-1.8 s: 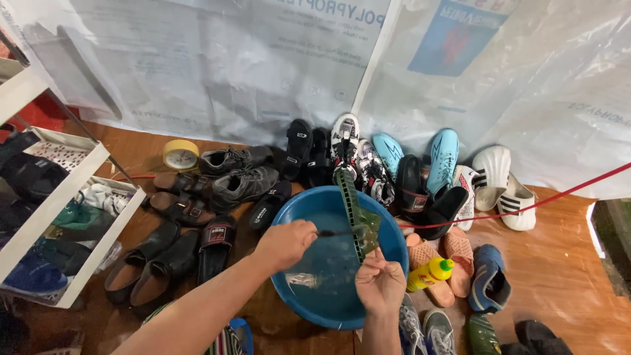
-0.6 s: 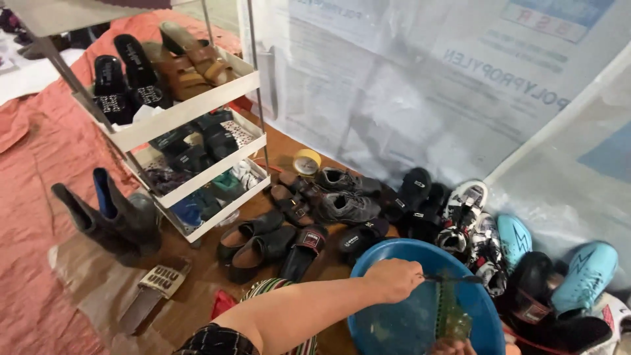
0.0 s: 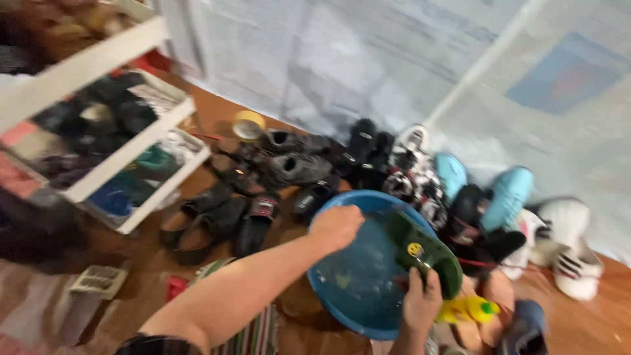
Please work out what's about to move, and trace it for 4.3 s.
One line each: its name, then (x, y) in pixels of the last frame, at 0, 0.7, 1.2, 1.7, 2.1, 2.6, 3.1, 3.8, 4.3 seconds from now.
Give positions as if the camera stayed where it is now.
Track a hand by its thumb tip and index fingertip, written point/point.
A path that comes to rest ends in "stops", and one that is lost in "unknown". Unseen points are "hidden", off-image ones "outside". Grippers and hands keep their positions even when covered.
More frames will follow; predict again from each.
dark toothbrush: (388, 236) (381, 249) (383, 253) (383, 252) (383, 253) (383, 252) (383, 246) (368, 220) (369, 216)
left hand: (361, 219)/(352, 227) (372, 252)/(363, 257) (375, 255)/(365, 262) (376, 258)/(367, 262) (374, 255)/(364, 262) (373, 254)/(362, 260) (374, 250)/(363, 255) (355, 229)/(350, 236) (360, 222)/(348, 232)
right hand: (414, 270)/(413, 273) (435, 279)/(439, 275) (434, 274)/(435, 277) (441, 278)/(442, 287) (443, 281)/(447, 286) (442, 281)/(444, 283) (433, 279)/(443, 288) (437, 281)/(442, 293) (439, 282)/(445, 293)

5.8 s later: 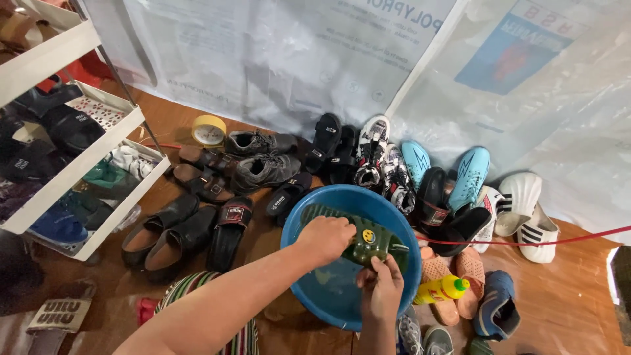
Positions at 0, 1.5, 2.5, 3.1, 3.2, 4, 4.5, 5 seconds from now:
green smiley slide sandal: (361, 237) (377, 237) (369, 241) (381, 249) (383, 246) (368, 233) (368, 240) (370, 246)
dark toothbrush: hidden (351, 242) (372, 222) (445, 193) (468, 197) (426, 265) (430, 255) (419, 254)
left hand: (345, 237)/(341, 242) (322, 237)/(328, 246) (371, 253)/(373, 252) (390, 256)/(391, 245) (402, 250)/(387, 238) (373, 235)/(352, 220) (377, 242)/(355, 224) (378, 249)/(357, 229)
right hand: (374, 257)/(372, 261) (394, 262)/(394, 258) (394, 258)/(407, 246) (421, 219)/(423, 227) (440, 209)/(448, 209) (443, 270)/(441, 268) (445, 263)/(442, 257) (432, 260)/(431, 260)

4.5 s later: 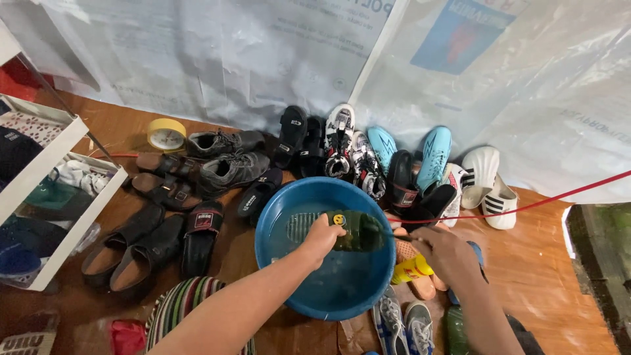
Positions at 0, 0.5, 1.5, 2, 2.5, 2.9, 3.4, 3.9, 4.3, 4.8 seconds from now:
green smiley slide sandal: (339, 230) (341, 235) (333, 229) (331, 238) (340, 242) (356, 219) (328, 207) stops
dark toothbrush: (399, 237) (390, 237) (391, 257) (383, 225) (362, 228) (374, 229) (381, 220) (366, 229) (370, 232) (359, 234)
left hand: (347, 230)/(326, 215) (349, 237)/(328, 219) (339, 227)/(328, 216) (338, 254)/(339, 242) (331, 225)/(338, 227) (333, 216)/(335, 225) (313, 204)/(292, 206) (324, 213)/(307, 207) (321, 212)/(306, 206) (318, 208)/(314, 206)
right hand: (413, 243)/(410, 237) (402, 241)/(401, 241) (411, 257)/(413, 267) (378, 247)/(380, 224) (351, 247)/(359, 249) (360, 236)/(360, 238) (392, 240)/(390, 223) (366, 238)/(357, 223) (377, 246)/(370, 229) (366, 253)/(360, 235)

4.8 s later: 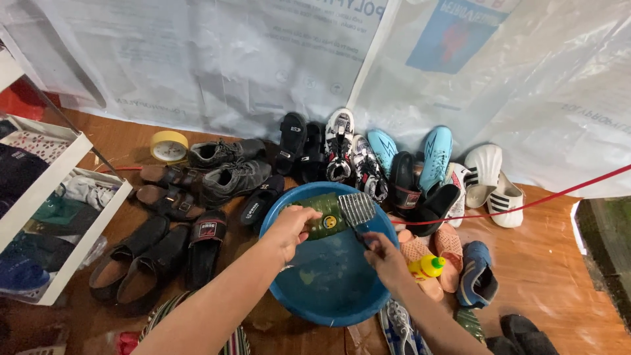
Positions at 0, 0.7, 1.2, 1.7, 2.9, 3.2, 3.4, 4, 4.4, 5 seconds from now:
green smiley slide sandal: (328, 215) (320, 213) (318, 211) (321, 216) (304, 218) (293, 219) stops
dark toothbrush: (361, 238) (376, 227) (361, 241) (355, 237) (374, 262) (340, 272) (367, 251) (332, 242) (335, 245) (333, 283)
left hand: (318, 213)/(314, 211) (317, 212)/(298, 208) (310, 208)/(301, 206) (319, 213)/(297, 209) (308, 210)/(306, 214) (294, 202)/(280, 203) (293, 202)/(284, 203) (297, 203)/(294, 208) (298, 201)/(288, 205) (297, 199)/(277, 201)
right hand: (369, 256)/(362, 238) (384, 245)/(383, 230) (373, 262)/(363, 246) (363, 253)/(362, 235) (378, 269)/(381, 268) (345, 278)/(343, 280) (371, 255)/(369, 249) (338, 262)/(336, 245) (339, 264)/(337, 248) (350, 290)/(340, 289)

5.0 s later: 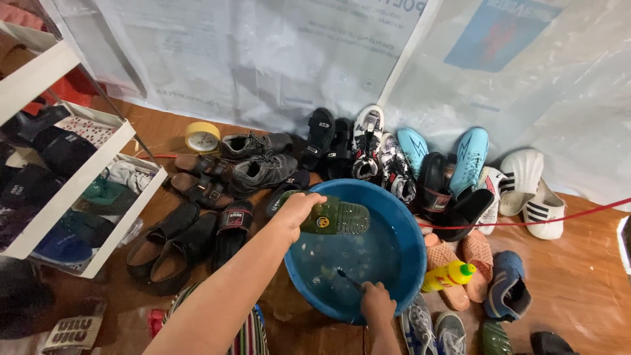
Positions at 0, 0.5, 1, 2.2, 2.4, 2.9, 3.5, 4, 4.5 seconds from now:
green smiley slide sandal: (322, 215) (329, 217) (332, 223) (322, 206) (328, 213) (327, 211) (331, 217) (330, 220) (330, 224)
dark toothbrush: (354, 282) (358, 242) (366, 239) (372, 237) (347, 243) (347, 245) (348, 243) (351, 244) (360, 237)
left hand: (325, 196)/(305, 197) (319, 207)/(321, 203) (324, 208)/(324, 205) (308, 194)/(307, 191) (316, 202)/(320, 208) (315, 199)/(314, 206) (319, 202)/(309, 197) (328, 205)/(312, 202) (333, 207)/(319, 207)
right hand: (371, 291)/(361, 289) (364, 257)/(361, 243) (375, 254)/(372, 240) (381, 260)/(380, 247) (353, 256)/(351, 243) (352, 259)/(351, 246) (353, 258)/(353, 245) (355, 258)/(353, 245) (362, 256)/(362, 245)

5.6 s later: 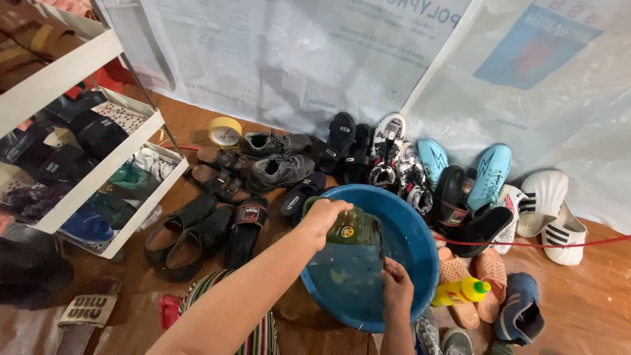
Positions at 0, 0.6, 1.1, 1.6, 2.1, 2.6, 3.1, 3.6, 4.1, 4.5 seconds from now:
green smiley slide sandal: (346, 224) (348, 227) (349, 226) (349, 226) (340, 224) (341, 207) (354, 212) (358, 215) (353, 210) (351, 204)
dark toothbrush: (382, 248) (364, 251) (371, 249) (362, 252) (377, 278) (388, 236) (382, 239) (391, 242) (390, 252) (388, 249)
left hand: (353, 203)/(340, 207) (356, 207)/(348, 213) (355, 204)/(346, 210) (355, 206)/(336, 207) (350, 205)/(332, 206) (339, 210)/(329, 210) (352, 221)/(343, 225) (357, 217)/(334, 218) (356, 210)/(333, 215) (352, 196)/(327, 203)
right hand: (383, 273)/(383, 260) (366, 267)/(365, 254) (374, 267)/(374, 252) (367, 268)/(366, 256) (387, 292)/(384, 285) (393, 261)/(392, 248) (388, 262)/(383, 248) (395, 265)/(393, 253) (394, 274)/(390, 262) (390, 267)/(389, 257)

